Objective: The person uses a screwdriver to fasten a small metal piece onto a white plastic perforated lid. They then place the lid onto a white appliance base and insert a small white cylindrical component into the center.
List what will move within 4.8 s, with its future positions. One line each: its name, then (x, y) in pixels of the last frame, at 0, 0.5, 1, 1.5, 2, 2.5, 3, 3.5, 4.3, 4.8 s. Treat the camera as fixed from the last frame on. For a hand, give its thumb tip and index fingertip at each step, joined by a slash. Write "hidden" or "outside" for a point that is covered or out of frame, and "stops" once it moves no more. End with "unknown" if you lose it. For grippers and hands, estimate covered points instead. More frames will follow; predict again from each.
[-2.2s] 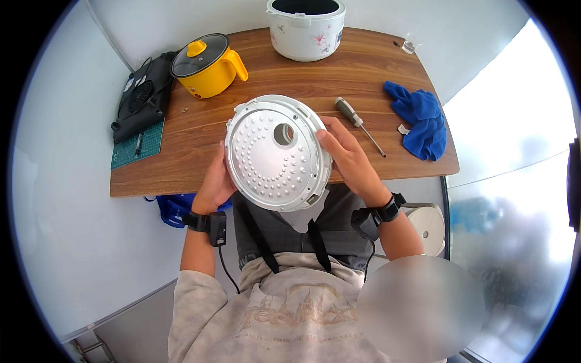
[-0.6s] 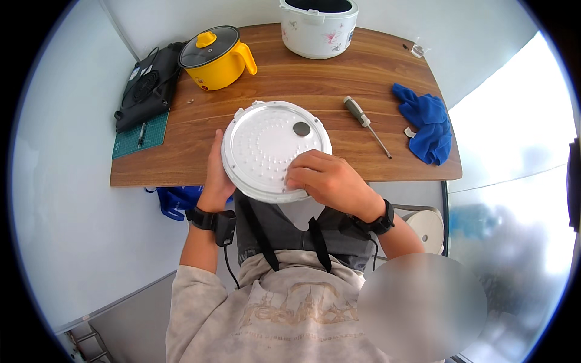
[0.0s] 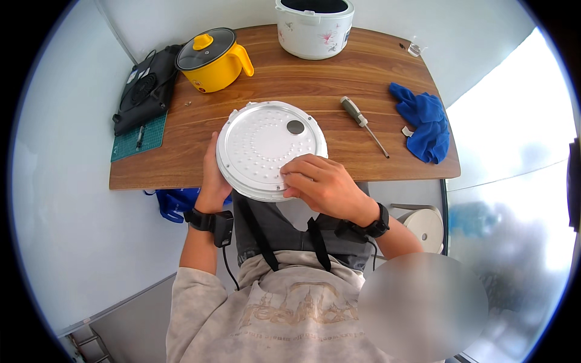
round white rice cooker lid: (271, 151) (263, 141) (272, 135) (282, 139) (280, 132) stops
white floral rice cooker base: (314, 25) (314, 25) (314, 25) (314, 25) (314, 25) (314, 25) (314, 25) (315, 21) (329, 34) (331, 42)
left hand: (214, 130)/(239, 123) (204, 137)/(228, 130) (257, 189)/(241, 134) (271, 189)/(295, 163) (256, 169)/(279, 154) (256, 167)/(277, 152) (259, 170)/(278, 154) (234, 162)/(246, 146) (240, 140)/(248, 130) (293, 49)/(266, 37)
right hand: (287, 194)/(294, 183) (292, 193)/(290, 179) (348, 124)/(325, 127) (329, 129)/(321, 137) (317, 140)/(316, 141) (314, 141)/(322, 134) (339, 74)/(337, 52) (333, 33)/(329, 19) (341, 62)/(336, 50) (341, 81)/(337, 69)

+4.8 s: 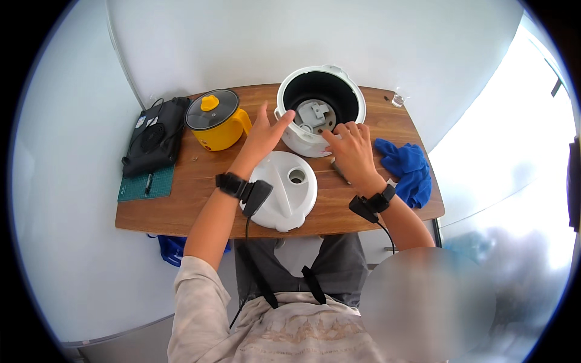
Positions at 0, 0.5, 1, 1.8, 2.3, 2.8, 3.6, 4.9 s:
white floral rice cooker base: (320, 111) (320, 112) (319, 110) (318, 111) (308, 112) stops
small white cylindrical steam valve: (306, 131) (306, 131) (304, 127) (318, 116) (344, 106) (336, 165) (299, 171) (297, 174)
left hand: (289, 117)/(265, 103) (295, 124)/(277, 103) (297, 126)/(277, 103) (298, 121)/(278, 102) (292, 104)/(277, 100) (277, 127)/(265, 122) (288, 196)/(271, 166) unknown
right hand: (330, 146)/(326, 136) (330, 151)/(328, 140) (316, 133)/(301, 127) (323, 120)/(313, 109) (350, 114)/(339, 97) (337, 175)/(335, 154) (306, 176)/(298, 161) (306, 181)/(296, 168)

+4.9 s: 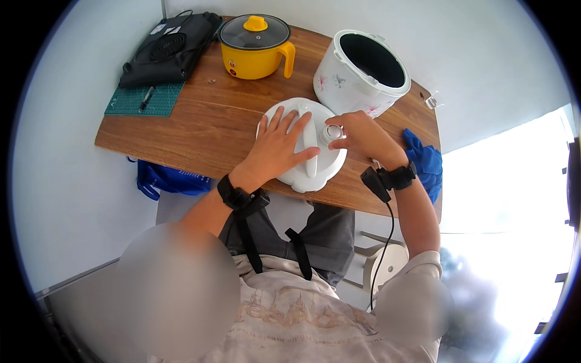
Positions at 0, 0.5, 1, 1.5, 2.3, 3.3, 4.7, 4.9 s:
small white cylindrical steam valve: (333, 133) (333, 134) (330, 134) (334, 134) (335, 138) (334, 147) stops
right hand: (337, 144)/(330, 126) (337, 143)/(327, 128) (335, 147)/(326, 128) (336, 144)/(331, 122) (338, 144)/(346, 133) (342, 147)/(338, 145) (344, 156)/(340, 138) (344, 156)/(340, 134)

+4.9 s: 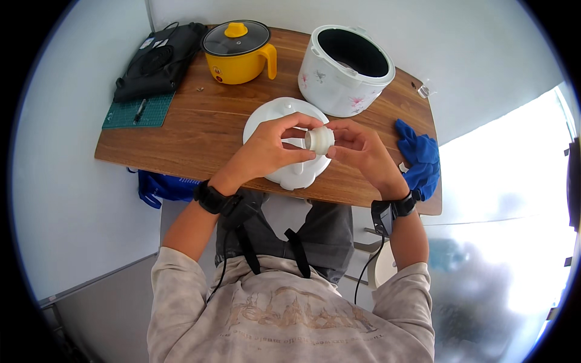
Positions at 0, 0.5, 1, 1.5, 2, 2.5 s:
small white cylindrical steam valve: (320, 140) (320, 142) (324, 127) (320, 130) (320, 130) (323, 133)
left hand: (314, 161)/(320, 126) (308, 156)/(310, 130) (289, 124)/(283, 106) (290, 126)/(283, 108) (292, 126)/(285, 108) (295, 124)/(289, 105)
right hand: (328, 150)/(323, 129) (330, 153)/(325, 128) (330, 135)/(324, 117) (323, 137)/(319, 122) (326, 137)/(314, 123) (328, 148)/(330, 121)

